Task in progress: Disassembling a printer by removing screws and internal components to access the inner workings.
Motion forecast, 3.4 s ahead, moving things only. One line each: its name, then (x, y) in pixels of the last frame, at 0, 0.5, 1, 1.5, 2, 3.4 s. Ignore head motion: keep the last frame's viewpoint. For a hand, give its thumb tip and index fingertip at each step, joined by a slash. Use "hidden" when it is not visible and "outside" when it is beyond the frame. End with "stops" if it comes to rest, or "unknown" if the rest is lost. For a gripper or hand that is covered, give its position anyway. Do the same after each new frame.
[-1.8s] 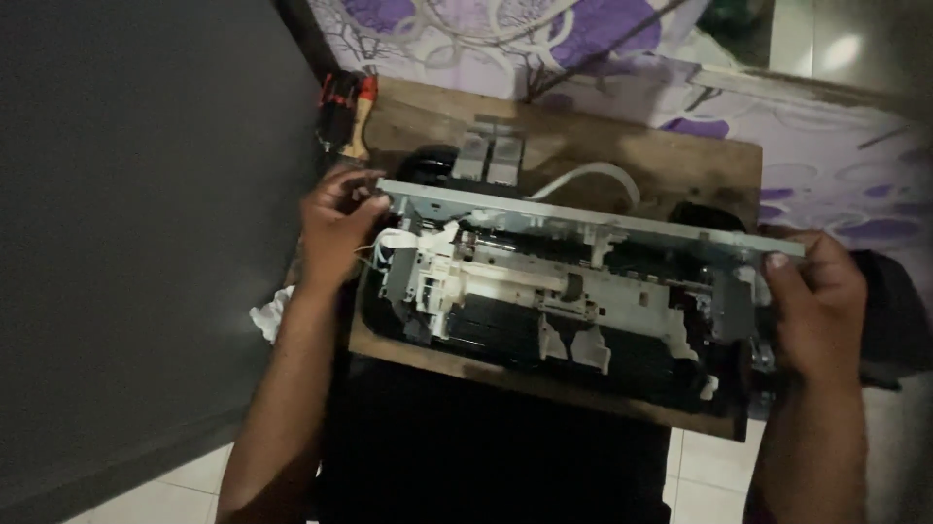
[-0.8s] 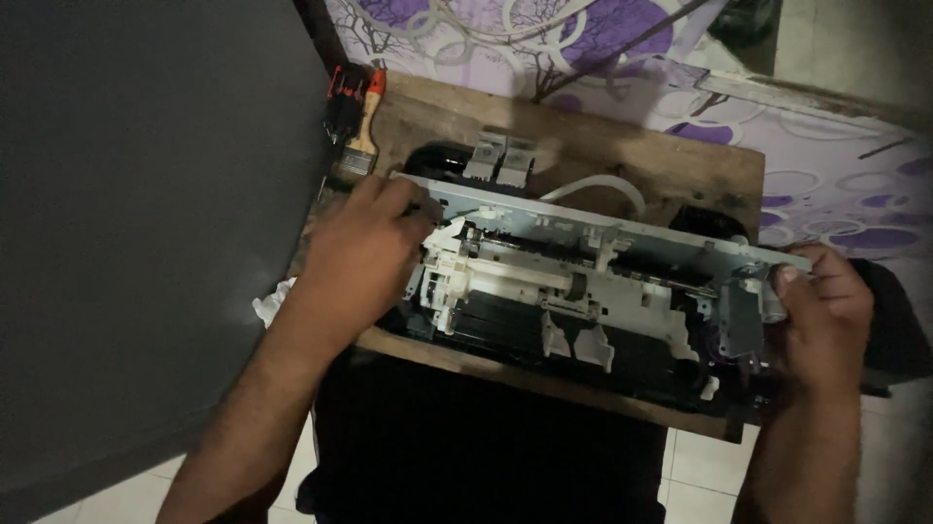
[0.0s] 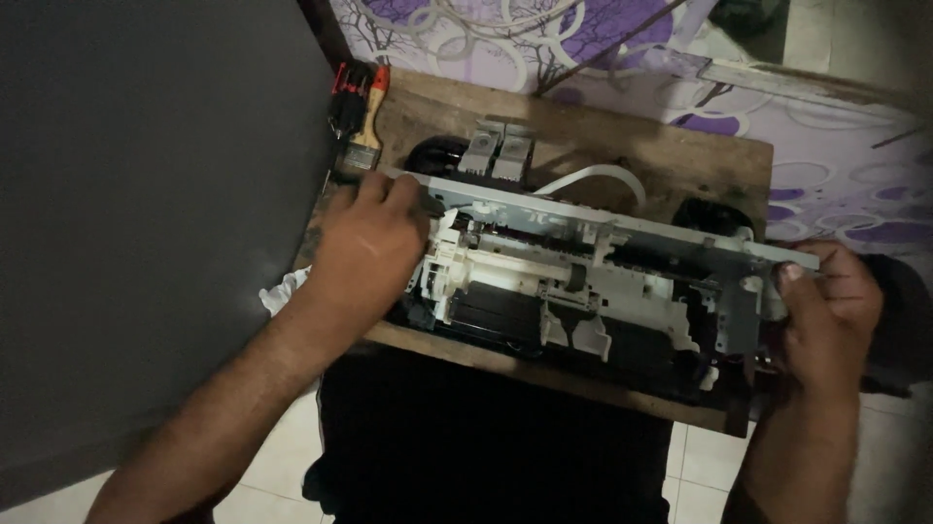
left hand: (404, 229)/(405, 231) (408, 226)/(405, 233) (410, 240)/(412, 215) (406, 229)/(423, 219) (412, 232)/(420, 222) (355, 181)/(349, 132)

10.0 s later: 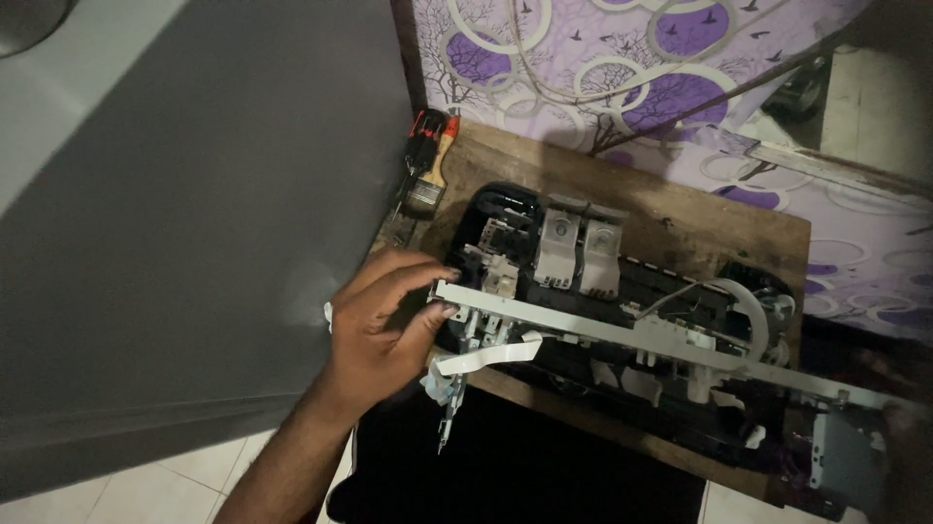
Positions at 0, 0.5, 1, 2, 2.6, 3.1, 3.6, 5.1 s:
gray metal carriage rail assembly: (663, 346) (662, 340) (670, 341) (690, 206) (720, 253) (749, 372) (846, 396) (799, 292)
left hand: (453, 299)/(455, 277) (444, 284)/(453, 263) (453, 291)/(453, 270) (500, 164)/(500, 136) (526, 184)/(532, 154) (635, 176)/(682, 165) (772, 182)/(770, 178) (450, 290)/(441, 270)

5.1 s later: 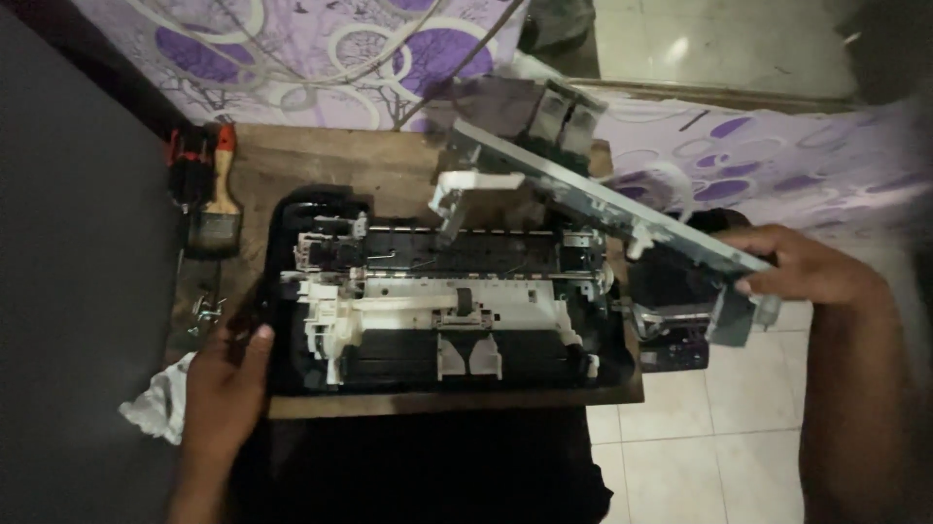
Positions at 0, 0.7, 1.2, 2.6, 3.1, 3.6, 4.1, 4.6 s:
gray metal carriage rail assembly: (609, 208) (766, 278) (705, 312) (510, 237) (475, 231) (471, 223) (480, 303) (518, 318)
black printer base with paper feed mechanism: (449, 295) (480, 319) (487, 344) stops
left hand: (266, 329)/(257, 308) (330, 400)/(304, 359) (392, 418)/(381, 356) (523, 327)/(490, 225) (485, 283)/(459, 185) (451, 294)/(485, 223) (460, 372)/(488, 275) (470, 384)/(484, 328)
right hand: (736, 286)/(701, 261) (834, 430)/(817, 422) (749, 500)/(729, 456) (384, 411)/(416, 336) (386, 424)/(405, 339) (528, 488)/(538, 425) (541, 425)/(554, 352) (541, 351)/(535, 294)

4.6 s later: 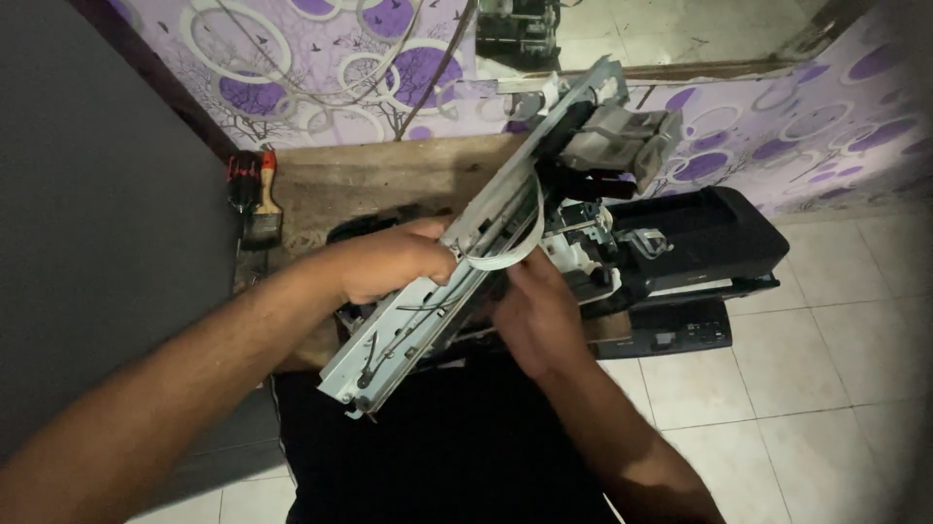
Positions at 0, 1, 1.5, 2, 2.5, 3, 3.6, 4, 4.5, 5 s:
gray metal carriage rail assembly: (488, 233) (556, 191) (586, 166) (555, 166) (471, 144) (446, 141) (435, 150) (431, 153) (418, 160) (418, 163)
black printer base with paper feed mechanism: (478, 284) (478, 284) (478, 284) (478, 284) (476, 261) (476, 260) (475, 258) (511, 283) (528, 286) (526, 288)
left hand: (450, 275)/(466, 251) (483, 208)/(475, 202) (487, 181)/(481, 184) (462, 172)/(467, 172) (410, 148)/(431, 144) (398, 139)/(422, 127) (391, 148)/(403, 137) (380, 154)/(391, 143) (380, 166)/(385, 153) (377, 162)/(400, 141)
right hand: (509, 256)/(504, 220) (527, 252)/(539, 224) (535, 240)/(551, 237) (530, 305)/(539, 252) (508, 333)/(500, 302) (508, 333)/(501, 301) (515, 321)/(505, 308) (574, 350)/(559, 338) (584, 352)/(575, 337) (584, 355)/(576, 341)

